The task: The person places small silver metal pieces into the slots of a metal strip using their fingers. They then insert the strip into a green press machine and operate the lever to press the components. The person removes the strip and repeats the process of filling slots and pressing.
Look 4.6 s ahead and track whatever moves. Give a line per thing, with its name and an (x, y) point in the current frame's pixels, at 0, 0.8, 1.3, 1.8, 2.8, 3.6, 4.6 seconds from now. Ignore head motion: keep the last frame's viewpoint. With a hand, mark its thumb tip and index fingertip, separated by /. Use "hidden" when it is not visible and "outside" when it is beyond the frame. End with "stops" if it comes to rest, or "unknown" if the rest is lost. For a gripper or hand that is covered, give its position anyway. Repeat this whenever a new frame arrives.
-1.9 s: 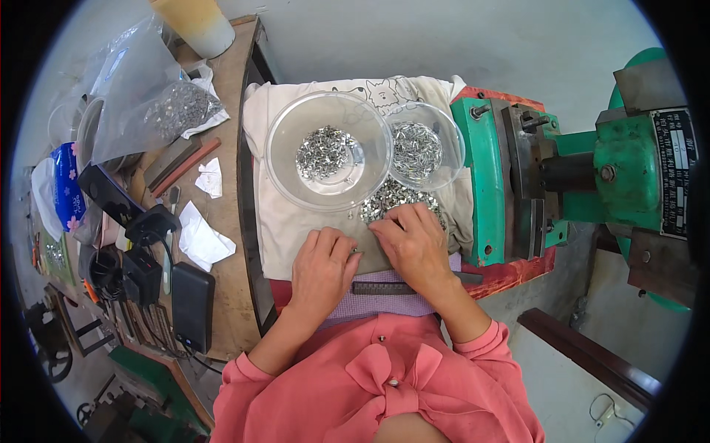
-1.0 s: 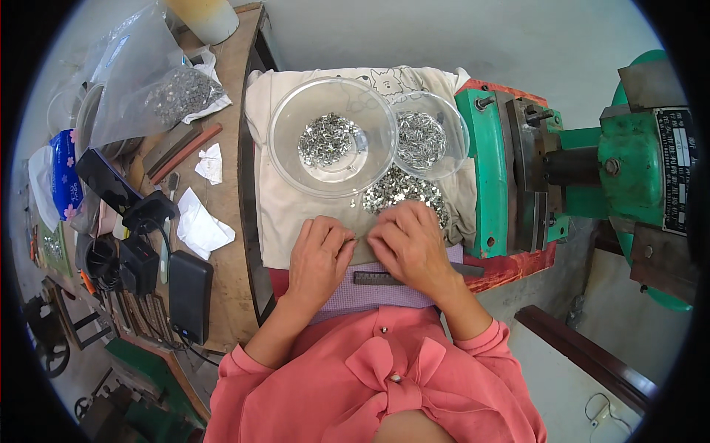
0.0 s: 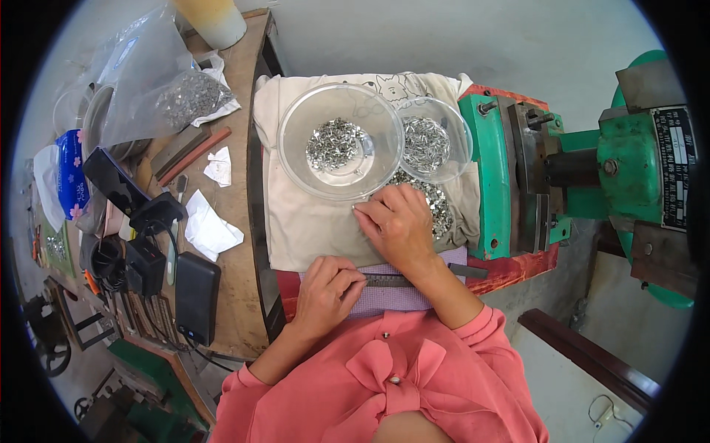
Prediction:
left hand: (360, 283)/(359, 277) (367, 287)/(365, 280) (366, 286)/(364, 278) (365, 287)/(364, 280) (356, 220)/(351, 211) (376, 294)/(373, 287) (378, 291)/(379, 286)
right hand: (360, 215)/(363, 209) (388, 245)/(390, 238) (382, 244)/(385, 238) (389, 283)/(390, 277) (389, 284)/(393, 281) (394, 274)/(391, 271) (397, 247)/(398, 242)

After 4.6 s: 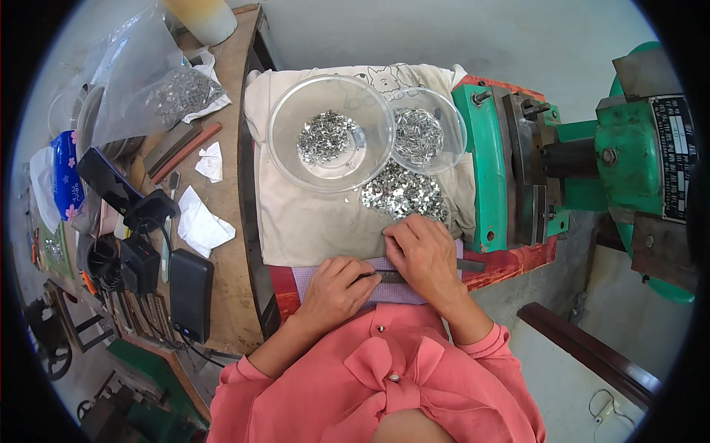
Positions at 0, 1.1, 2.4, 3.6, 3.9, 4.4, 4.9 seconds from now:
left hand: (373, 285)/(373, 280) (373, 281)/(372, 276) (347, 212)/(344, 208) (358, 286)/(356, 280) stops
right hand: (391, 240)/(392, 235) (394, 256)/(395, 248) (394, 248)/(396, 243) (387, 241)/(389, 236) (395, 240)/(395, 233) (386, 235)/(389, 231) (388, 284)/(390, 277)

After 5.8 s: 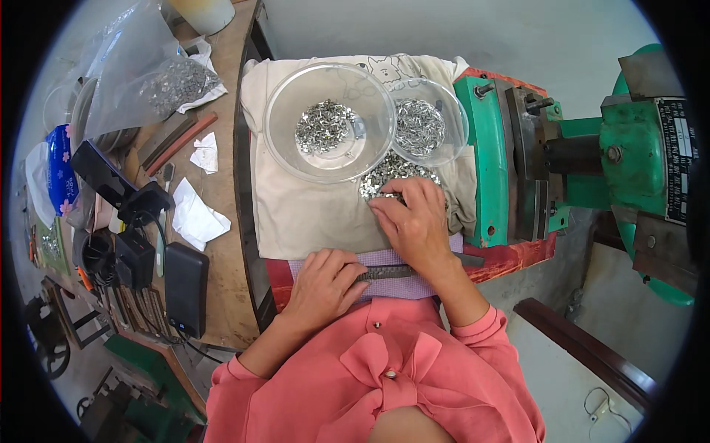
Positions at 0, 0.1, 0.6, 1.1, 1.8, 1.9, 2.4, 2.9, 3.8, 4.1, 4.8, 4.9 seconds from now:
left hand: (362, 285)/(362, 270) (368, 283)/(368, 272) (372, 281)/(370, 273) (376, 279)/(376, 274) (377, 280)/(372, 272) (374, 280)/(371, 269) (371, 281)/(369, 267) (366, 290)/(364, 276) (368, 286)/(369, 271) (367, 276)/(369, 260) (372, 272)/(369, 262) (372, 271)/(368, 263)
right hand: (378, 211)/(379, 203) (379, 209)/(379, 203) (372, 207)/(376, 202) (369, 211)/(369, 204) (393, 254)/(399, 249) (393, 266)/(399, 261) (402, 247)/(406, 239) (396, 266)/(397, 259) (381, 234)/(389, 231) (383, 233)/(391, 233) (393, 252)/(395, 243) (392, 233)/(393, 225)

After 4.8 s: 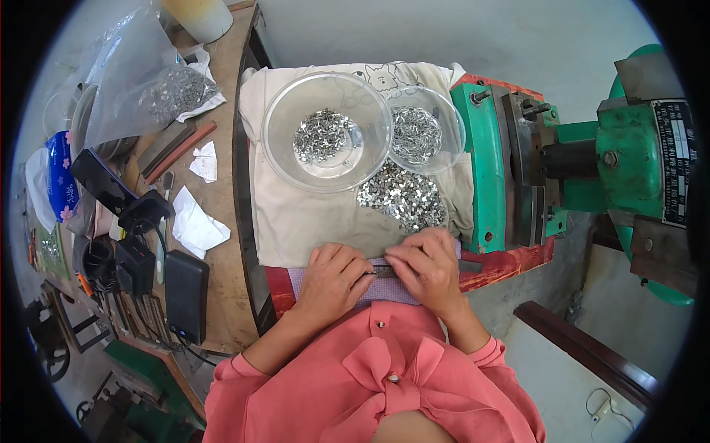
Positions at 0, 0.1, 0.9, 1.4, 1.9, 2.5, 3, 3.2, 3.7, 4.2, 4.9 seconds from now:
left hand: (370, 279)/(367, 269) (370, 278)/(366, 270) (352, 217)/(351, 205) (348, 228)/(348, 221) (345, 226)/(343, 220) (332, 246)/(330, 241) (361, 271)/(360, 264) (376, 280)/(375, 273) stops
right hand: (391, 259)/(393, 251) (389, 241)/(391, 233) (382, 230)/(386, 222) (394, 256)/(398, 252) (396, 277)/(398, 270) (369, 209)/(369, 204) (374, 228)/(369, 222) (374, 227)/(371, 221) (380, 228)/(383, 221) (403, 273)/(407, 269) (380, 226)/(382, 220)

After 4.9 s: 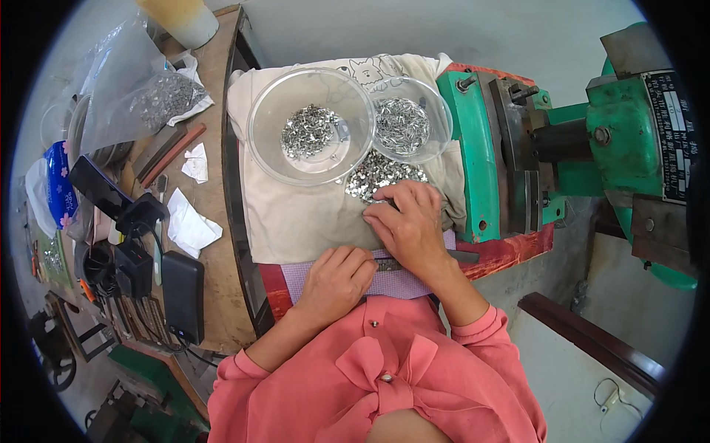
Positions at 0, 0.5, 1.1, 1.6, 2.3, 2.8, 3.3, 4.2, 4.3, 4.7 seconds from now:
right hand: (372, 219)/(373, 213) (406, 270)/(408, 263) (395, 275)/(395, 268) (396, 272)/(397, 268) (395, 222)/(398, 216) (398, 272)/(402, 265) (396, 272)/(398, 265) (403, 321)/(395, 305) (397, 316)/(390, 303) (378, 321)/(373, 313)

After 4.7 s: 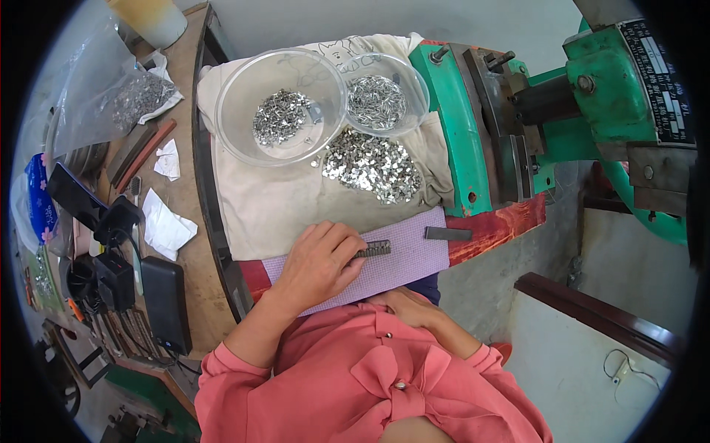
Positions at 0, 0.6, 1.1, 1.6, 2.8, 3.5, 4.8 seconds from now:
right hand: (373, 314)/(367, 307) (376, 330)/(371, 321) (349, 325)/(348, 313) (423, 331)/(422, 328) (391, 258)/(390, 249) stops

